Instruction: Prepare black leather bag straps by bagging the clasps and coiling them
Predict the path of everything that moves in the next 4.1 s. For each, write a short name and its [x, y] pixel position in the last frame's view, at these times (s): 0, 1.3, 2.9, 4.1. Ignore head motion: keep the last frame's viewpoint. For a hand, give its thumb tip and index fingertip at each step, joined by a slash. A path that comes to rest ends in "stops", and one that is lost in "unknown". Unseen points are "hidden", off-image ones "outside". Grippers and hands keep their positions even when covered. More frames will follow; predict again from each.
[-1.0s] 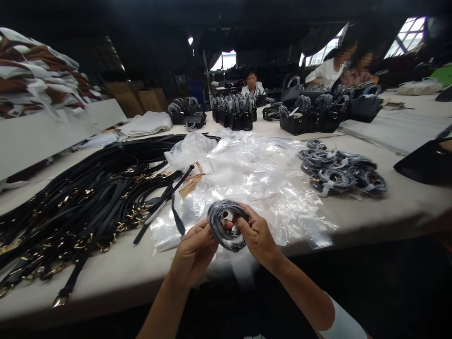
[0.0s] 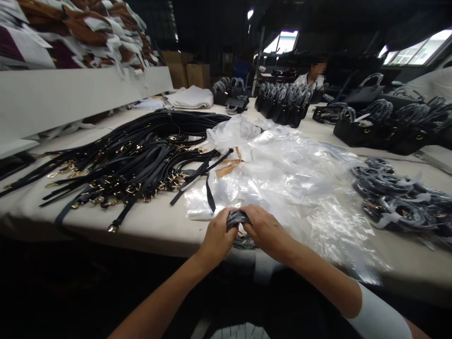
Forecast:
coiled black strap in plastic wrap: [240, 229] [225, 247] [162, 227] [290, 221]
small white tie strip: hidden hidden [232, 180] [284, 213]
left hand: [235, 226]/[240, 214] [226, 233]/[235, 254] [166, 236]/[171, 246] [287, 236]/[290, 225]
right hand: [247, 223]/[238, 216] [232, 228]/[224, 227] [226, 182]/[227, 185] [294, 221]/[297, 232]

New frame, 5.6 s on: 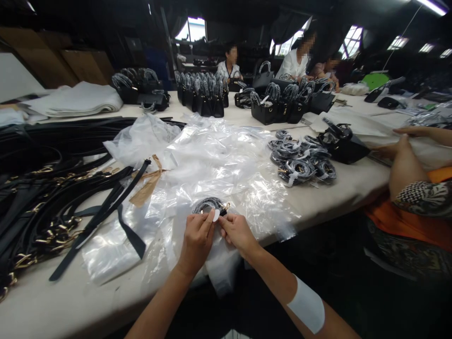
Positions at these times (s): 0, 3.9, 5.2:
coiled black strap in plastic wrap: [209, 213] [203, 222] [202, 221]
small white tie strip: [215, 216] [201, 214] [199, 219]
left hand: [213, 221]/[218, 210] [201, 214]/[194, 209] [196, 212]/[195, 217]
right hand: [216, 214]/[222, 226] [204, 213]/[198, 207] [202, 214]/[204, 222]

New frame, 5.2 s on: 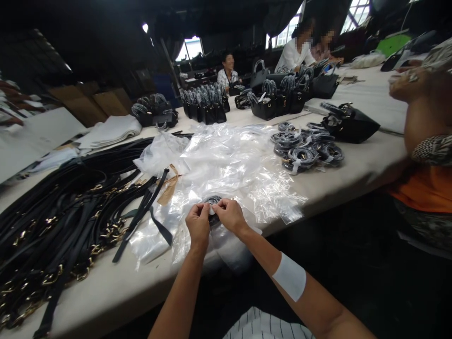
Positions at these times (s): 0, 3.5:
left hand: [208, 203]/[208, 208] [125, 202]/[128, 200]
right hand: [213, 205]/[216, 212] [201, 199]/[186, 192]

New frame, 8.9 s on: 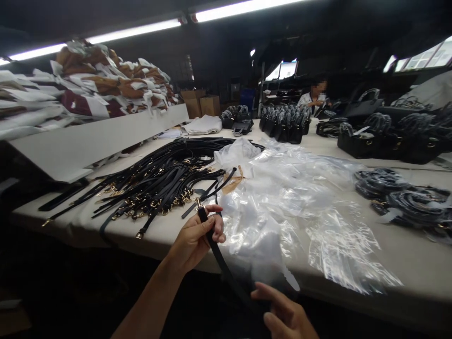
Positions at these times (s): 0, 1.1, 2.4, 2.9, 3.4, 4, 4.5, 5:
long black leather strap with gold clasp: [223, 266] outside hidden hidden hidden outside [340, 332] outside
short black leather strap with gold buckle: [222, 186] [222, 186] [222, 186] [225, 180] [220, 183] outside [289, 333] [270, 297]
left hand: [216, 218]/[221, 210] [285, 316]/[277, 334] outside [226, 181]/[224, 180] [212, 197]/[210, 194] outside outside/[300, 327] [272, 292]/[282, 292]

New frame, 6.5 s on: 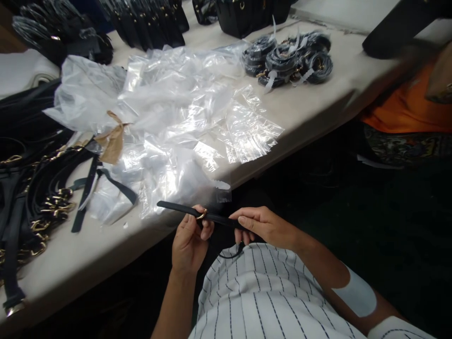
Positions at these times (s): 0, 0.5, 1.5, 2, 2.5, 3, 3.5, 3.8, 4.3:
long black leather strap with gold clasp: [215, 218] [220, 219] [210, 224] [229, 222] [255, 205] [258, 202] [256, 206] [259, 211] [264, 218]
short black leather strap with gold buckle: [207, 230] [220, 243] [224, 247] [237, 245] [230, 246] [230, 247] [228, 246] [230, 243] [233, 231]
left hand: [195, 214]/[203, 210] [206, 220]/[214, 209] [213, 226]/[221, 212] [238, 221]/[245, 220] [233, 215]/[239, 215] [239, 221]/[236, 221] [240, 221]/[236, 221] [240, 220]/[236, 218] [241, 223]/[239, 215]
right hand: [236, 218]/[227, 223] [242, 219]/[233, 220] [249, 212]/[241, 205] [234, 225]/[230, 213] [250, 208]/[246, 211] [246, 210]/[244, 213] [243, 214]/[241, 216] [243, 217]/[240, 218] [248, 223]/[244, 225]

